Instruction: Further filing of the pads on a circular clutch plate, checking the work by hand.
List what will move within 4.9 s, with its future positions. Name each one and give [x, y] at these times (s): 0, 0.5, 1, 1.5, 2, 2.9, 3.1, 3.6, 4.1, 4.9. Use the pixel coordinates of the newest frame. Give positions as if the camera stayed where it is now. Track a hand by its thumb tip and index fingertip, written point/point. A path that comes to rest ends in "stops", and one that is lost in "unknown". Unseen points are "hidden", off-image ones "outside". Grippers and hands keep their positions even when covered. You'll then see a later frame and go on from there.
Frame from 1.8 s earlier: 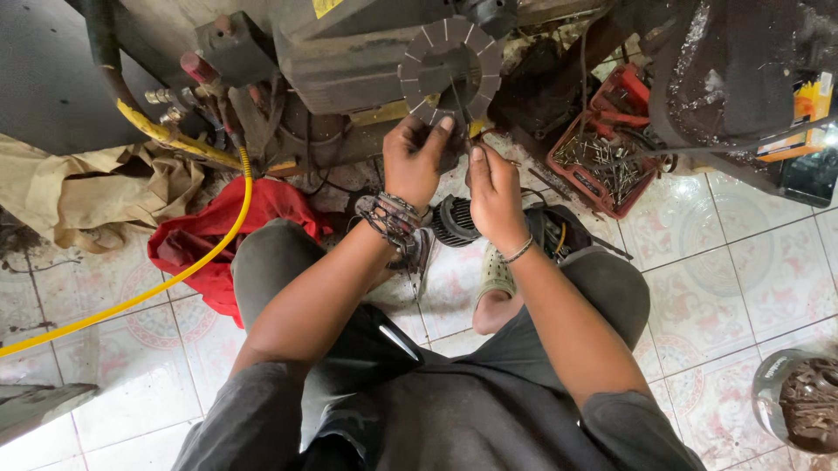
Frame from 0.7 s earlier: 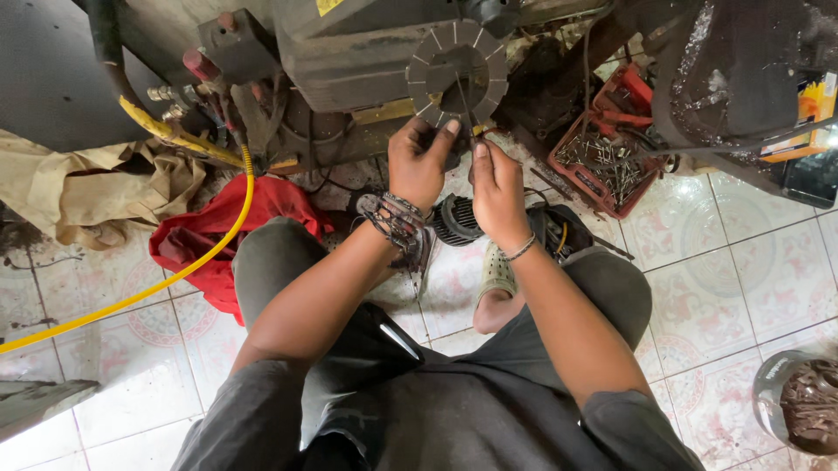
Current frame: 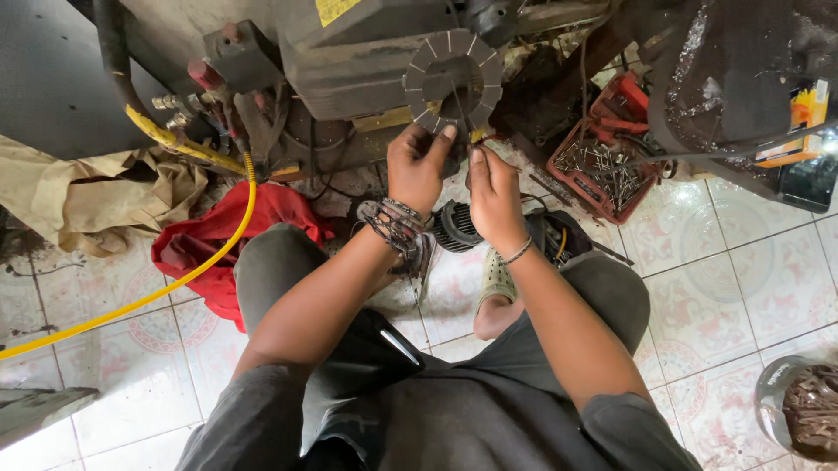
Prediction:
circular clutch plate with segmented pads: [452, 82] [454, 83] [461, 89] [457, 84] [453, 81] [456, 84] [458, 86] [459, 87] [446, 78] [472, 99]
thin flat metal filing blade: [465, 130] [466, 123] [469, 125] [466, 120] [466, 121] [468, 126] [468, 125] [470, 121] [470, 125] [523, 125]
left hand: [445, 133]/[446, 143] [450, 132]/[446, 148] [456, 135]/[454, 147] [453, 133]/[451, 143] [446, 132]/[444, 145] [448, 134]/[448, 143] [454, 135]/[451, 147] [449, 135]/[449, 150] [438, 127]/[441, 138] [462, 125]/[463, 138]
right hand: [487, 147]/[470, 183] [485, 151]/[471, 183] [489, 145]/[470, 180] [491, 145]/[471, 178] [485, 146]/[469, 180] [488, 145]/[471, 179] [486, 145]/[472, 178] [491, 144]/[471, 180] [490, 148]/[468, 181] [504, 136]/[498, 141]

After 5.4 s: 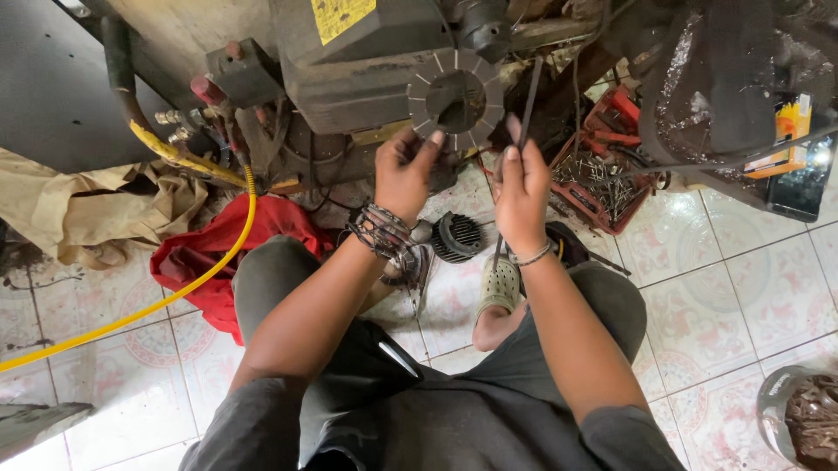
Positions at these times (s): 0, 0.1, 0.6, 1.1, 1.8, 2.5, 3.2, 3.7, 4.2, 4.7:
circular clutch plate with segmented pads: [454, 99] [441, 88] [442, 89] [435, 90] [423, 83] [426, 86] [424, 85] [434, 90] [424, 83] [419, 78]
thin flat metal filing blade: [521, 139] [511, 135] [480, 146] [468, 136] [454, 139] [454, 138] [452, 138] [452, 128] [451, 134] [459, 137]
left hand: [444, 132]/[444, 143] [435, 127]/[438, 133] [428, 127]/[430, 126] [423, 129]/[424, 137] [414, 123]/[418, 127] [418, 127]/[422, 130] [415, 127]/[419, 131] [420, 130]/[426, 135] [411, 126]/[416, 133] [410, 123]/[416, 126]
right hand: [513, 150]/[496, 136] [511, 158]/[512, 122] [490, 172]/[486, 133] [480, 182]/[472, 137] [471, 193]/[456, 144] [470, 191]/[454, 145] [470, 191]/[452, 145] [469, 182]/[454, 130] [469, 190]/[451, 143] [478, 190]/[462, 146]

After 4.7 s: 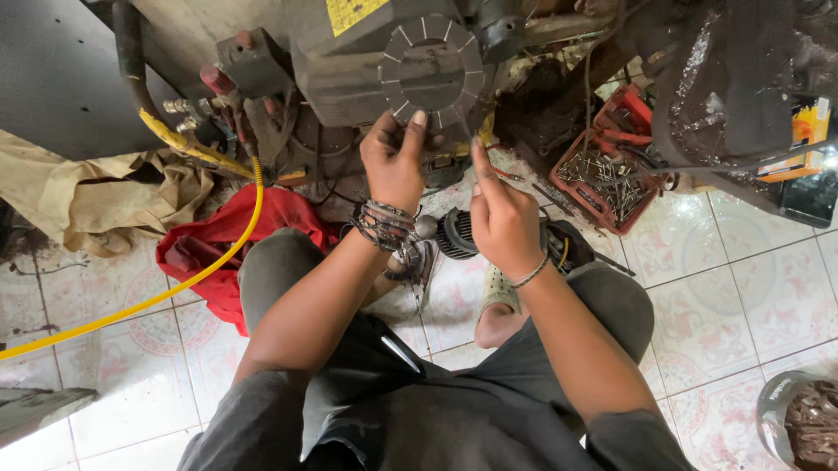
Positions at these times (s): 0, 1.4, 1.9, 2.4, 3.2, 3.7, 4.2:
right hand: [487, 187]/[472, 143] [481, 188]/[466, 136] [475, 182]/[461, 131] [476, 189]/[462, 140] [474, 183]/[462, 132] [473, 187]/[458, 139] [472, 181]/[457, 132]

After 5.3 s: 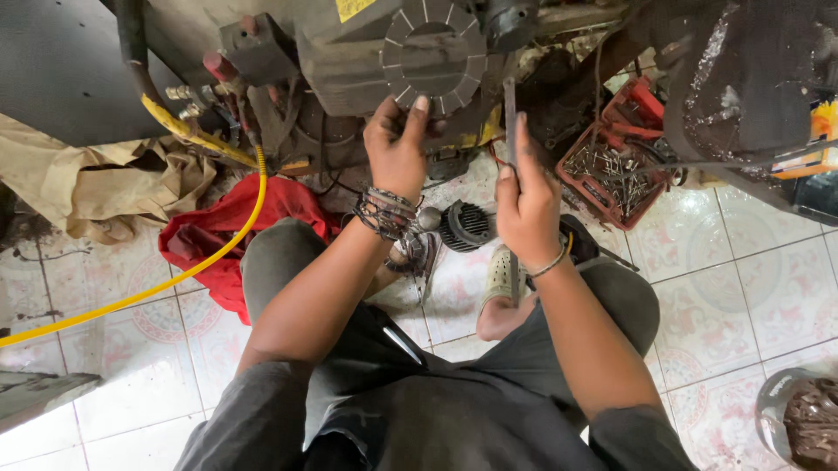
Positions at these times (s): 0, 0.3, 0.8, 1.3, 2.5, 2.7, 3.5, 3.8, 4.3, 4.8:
circular clutch plate with segmented pads: [433, 58] [451, 61] [476, 83] [461, 73] [430, 67] [428, 65] [435, 72] [437, 74] [453, 83] [449, 83]
thin flat metal filing blade: [511, 137] [516, 132] [494, 123] [493, 124] [464, 134] [462, 132] [457, 125] [459, 125] [463, 118] [462, 119]
left hand: [422, 102]/[427, 105] [429, 106]/[434, 112] [449, 111]/[444, 119] [443, 110]/[446, 111] [423, 102]/[430, 116] [420, 103]/[430, 114] [424, 111]/[429, 120] [422, 111]/[428, 119] [437, 118]/[439, 116] [434, 118]/[442, 131]
right hand: [518, 170]/[522, 120] [517, 160]/[534, 111] [511, 158]/[500, 117] [506, 171]/[506, 120] [483, 190]/[464, 140] [482, 188]/[464, 136] [474, 177]/[459, 133] [475, 178]/[461, 134] [478, 168]/[466, 124] [480, 167]/[466, 121]

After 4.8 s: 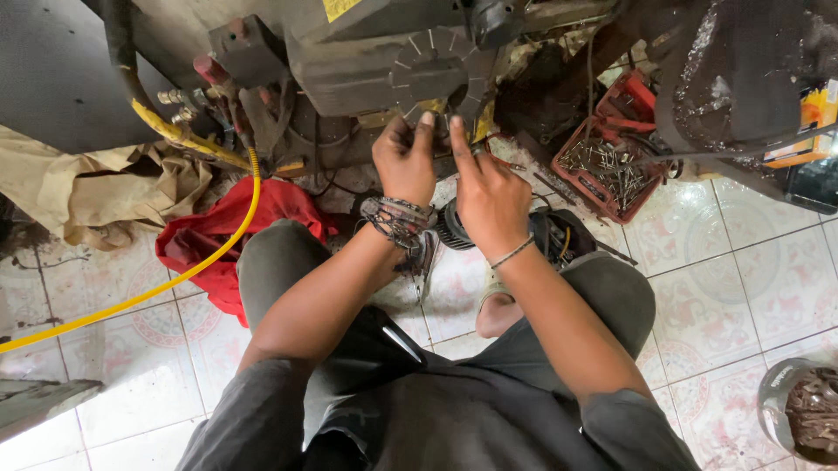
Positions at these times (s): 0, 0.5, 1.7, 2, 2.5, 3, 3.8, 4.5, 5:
circular clutch plate with segmented pads: [439, 80] [449, 66] [473, 85] [445, 68] [447, 67] [430, 61] [434, 73] [441, 77] [435, 73]
thin flat metal filing blade: [452, 115] [508, 123] [484, 111] [491, 116] [481, 131] [469, 129] [460, 126] [456, 119] [454, 119]
left hand: [425, 116]/[433, 128] [427, 104]/[431, 107] [446, 114]/[445, 117] [429, 107]/[435, 111] [429, 104]/[435, 106] [422, 104]/[422, 116] [426, 108]/[431, 115] [437, 112]/[438, 117] [428, 115]/[433, 125]
right hand: [471, 163]/[455, 117] [520, 157]/[517, 110] [503, 158]/[489, 111] [505, 158]/[494, 110] [498, 167]/[481, 119] [493, 184]/[469, 136] [484, 180]/[461, 132] [481, 171]/[458, 126] [478, 170]/[456, 127]

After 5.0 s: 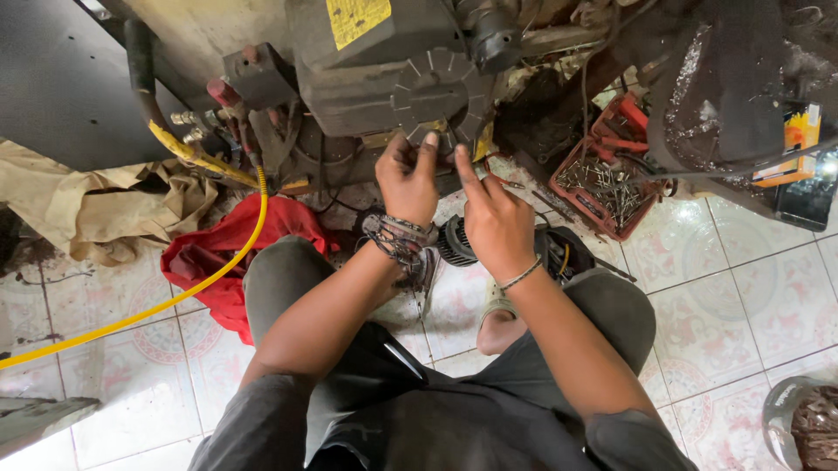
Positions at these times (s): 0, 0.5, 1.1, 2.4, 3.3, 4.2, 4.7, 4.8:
circular clutch plate with segmented pads: [437, 98] [426, 92] [426, 90] [433, 96] [435, 95] [435, 85] [473, 108] [474, 109]
thin flat metal filing blade: [456, 141] [454, 147] [458, 146] [451, 139] [456, 141] [478, 140] [486, 131] [497, 133]
left hand: [431, 137]/[435, 147] [424, 127]/[428, 141] [430, 126]/[433, 139] [426, 133]/[430, 149] [421, 132]/[428, 143] [422, 121]/[428, 125] [447, 136]/[447, 140] [446, 138]/[447, 141]
right hand: [478, 189]/[457, 148] [479, 194]/[455, 155] [478, 192]/[458, 152] [473, 185]/[453, 146] [478, 187]/[457, 147] [504, 189]/[484, 145] [511, 180]/[487, 134] [523, 173]/[501, 125]

